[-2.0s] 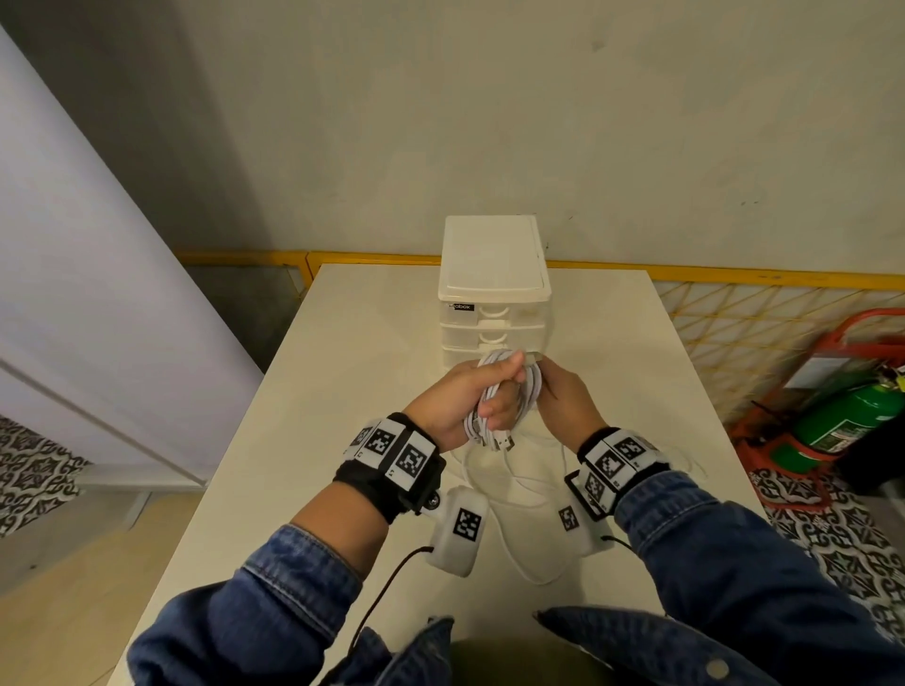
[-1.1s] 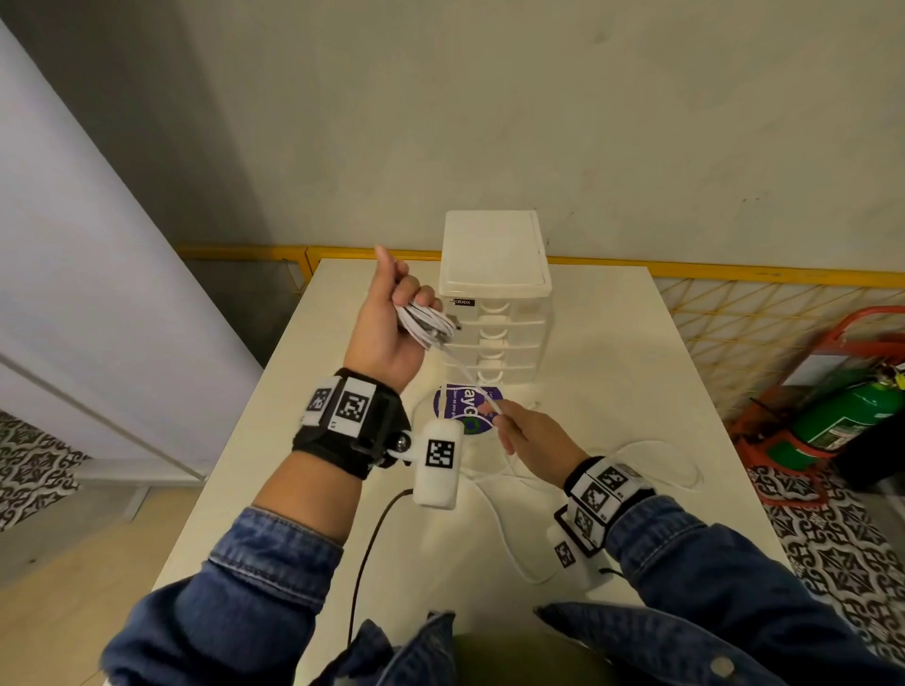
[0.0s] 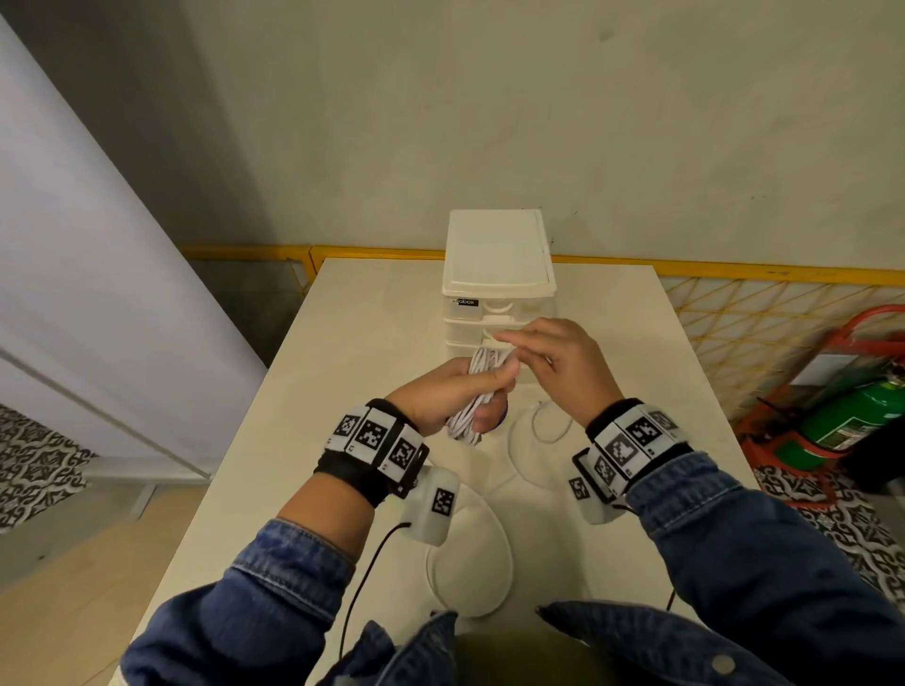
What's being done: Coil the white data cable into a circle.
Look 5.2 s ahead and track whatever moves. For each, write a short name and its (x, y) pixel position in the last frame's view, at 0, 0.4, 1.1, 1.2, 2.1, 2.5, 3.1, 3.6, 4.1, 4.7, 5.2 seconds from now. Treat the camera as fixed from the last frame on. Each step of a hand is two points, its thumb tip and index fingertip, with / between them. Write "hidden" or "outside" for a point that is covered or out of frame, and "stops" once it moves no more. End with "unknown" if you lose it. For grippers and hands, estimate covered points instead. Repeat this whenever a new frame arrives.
white data cable: (479, 392) (476, 357) (419, 335) (430, 342) (475, 374) (415, 325) (399, 330) (478, 389) (478, 371) (435, 338) (484, 384)
left hand: (518, 362)/(501, 398) (492, 301)/(492, 331) (476, 329)/(458, 326) (488, 344)/(471, 337) (502, 334)/(508, 352) (373, 260)/(422, 276) (398, 284)/(416, 297) (489, 325)/(515, 379) (517, 342)/(494, 373) (443, 296)/(456, 309) (503, 324)/(512, 392)
right hand: (516, 346)/(498, 332) (514, 390)/(514, 405) (476, 409)/(464, 408) (479, 412)/(475, 408) (510, 393)/(510, 410) (526, 420)/(523, 428) (464, 456)/(460, 468) (501, 340)/(511, 326) (505, 384)/(493, 362) (478, 462)/(458, 444) (495, 369)/(502, 350)

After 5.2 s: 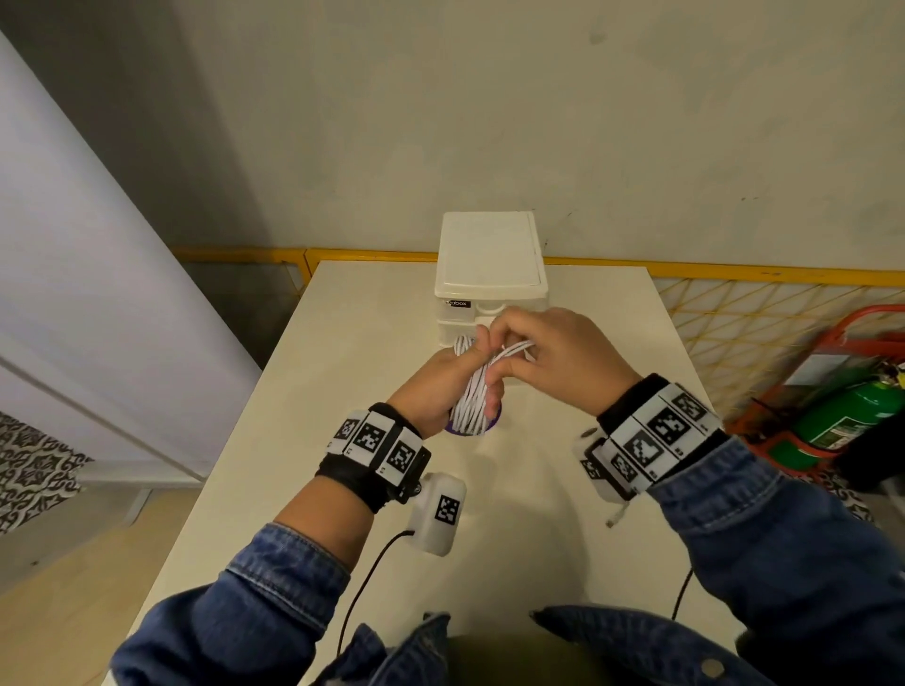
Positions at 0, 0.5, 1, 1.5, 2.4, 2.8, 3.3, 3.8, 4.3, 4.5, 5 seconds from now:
white data cable: (474, 385) (472, 375) (457, 377) (473, 403) (412, 326) (464, 403) (468, 429) (480, 429) (512, 441) (506, 439) (473, 433)
left hand: (493, 325)/(502, 392) (508, 352)/(485, 392) (499, 357)/(478, 379) (523, 397)/(494, 415) (425, 281)/(431, 301) (491, 338)/(490, 401) (480, 383)/(505, 408) (492, 382)/(524, 418) (541, 428)/(526, 441) (536, 425)/(529, 432) (494, 393)/(492, 395)
right hand: (485, 370)/(492, 351) (520, 351)/(523, 363) (536, 392)/(558, 322) (530, 339)/(499, 325) (469, 427)/(467, 412) (480, 430)/(484, 436) (474, 407)/(469, 406) (478, 402)/(475, 400) (518, 395)/(516, 395) (515, 389)/(512, 375) (492, 371)/(477, 368)

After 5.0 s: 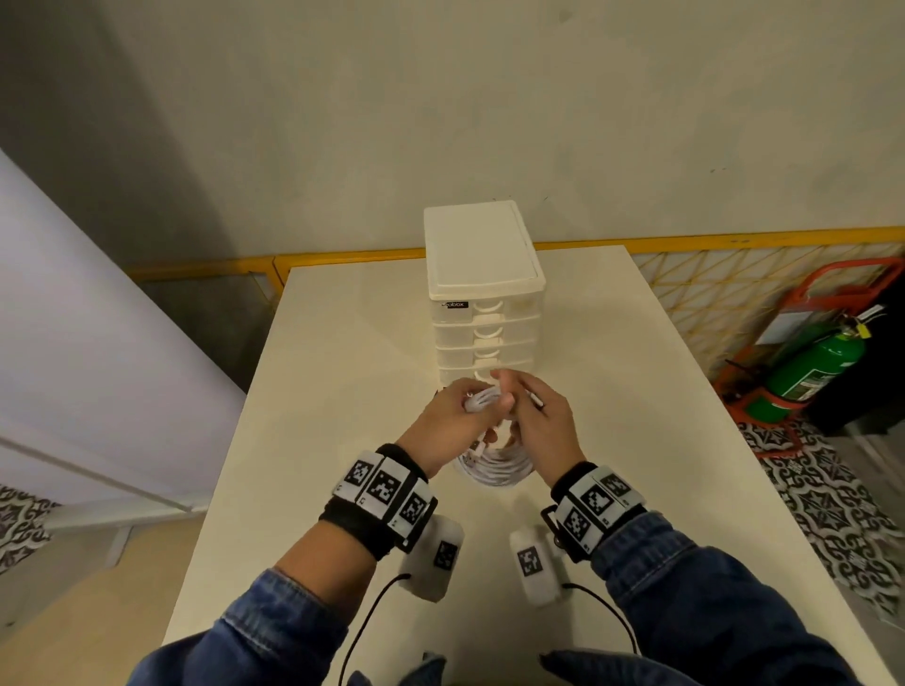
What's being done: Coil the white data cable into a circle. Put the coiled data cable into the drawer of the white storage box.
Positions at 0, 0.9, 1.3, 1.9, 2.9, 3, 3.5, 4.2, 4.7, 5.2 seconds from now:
white data cable: (493, 441) (454, 316) (448, 292) (445, 312) (444, 313) (443, 314) (441, 338) (499, 398) stops
translucent white plastic drawer: (498, 372) (498, 372) (485, 370) (485, 369) (487, 399) (488, 401) (486, 409) (500, 407) stops
left hand: (512, 397)/(508, 399) (447, 271)/(460, 283) (449, 254)/(457, 265) (450, 272)/(452, 285) (448, 274)/(447, 286) (448, 274)/(445, 286) (445, 293)/(448, 307) (510, 365)/(507, 376) (478, 359)/(479, 371) (499, 378)/(465, 372)
right hand: (506, 375)/(489, 373) (504, 382)/(497, 391) (489, 374)/(488, 383) (485, 372)/(487, 383) (487, 440)/(491, 455) (487, 447)/(491, 460) (540, 437)/(539, 450) (534, 411)/(532, 430) (529, 409)/(528, 430) (513, 394)/(523, 372)

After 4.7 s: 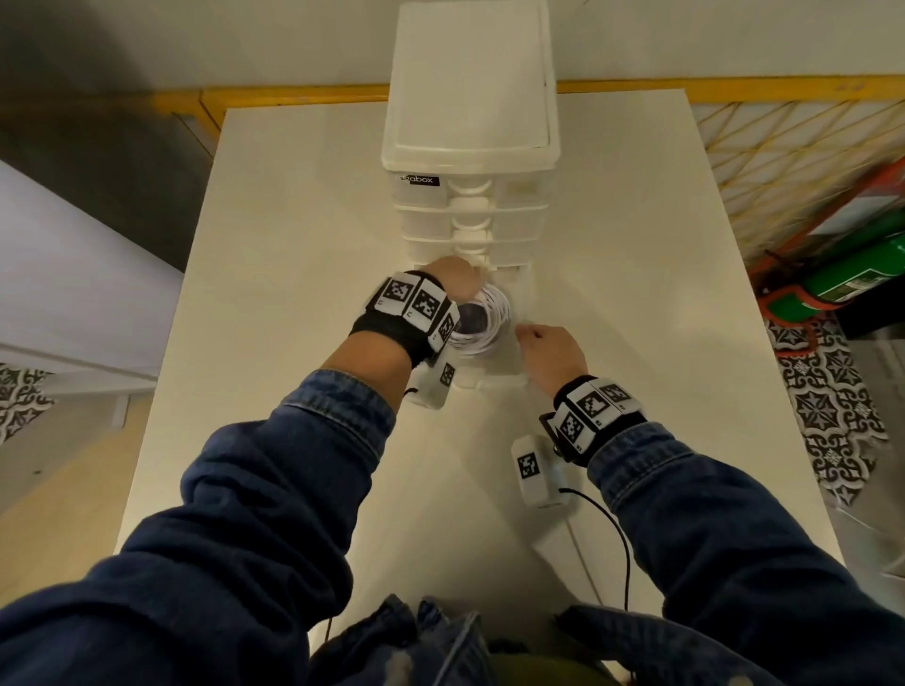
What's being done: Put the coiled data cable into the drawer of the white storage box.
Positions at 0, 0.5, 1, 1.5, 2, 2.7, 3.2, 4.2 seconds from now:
white data cable: (478, 318) (478, 319) (459, 318) (463, 312) (456, 298) (464, 280) (464, 280) hidden
translucent white plastic drawer: (484, 328) (475, 326) (475, 326) (471, 318) (468, 310) (471, 298) (475, 289) (471, 277)
left hand: (462, 260)/(464, 272) (489, 286)/(447, 274) (398, 223)/(402, 235) (442, 113)/(402, 116) (440, 116)/(400, 117) (438, 118)/(400, 123) (436, 119)/(401, 122) (437, 113)/(398, 115)
right hand: (522, 328)/(517, 354) (503, 312)/(520, 280) (477, 344)/(471, 327) (478, 378)/(479, 308) (478, 358)/(476, 273) (482, 327)/(503, 274) (496, 304)/(541, 261) (481, 288)/(530, 255)

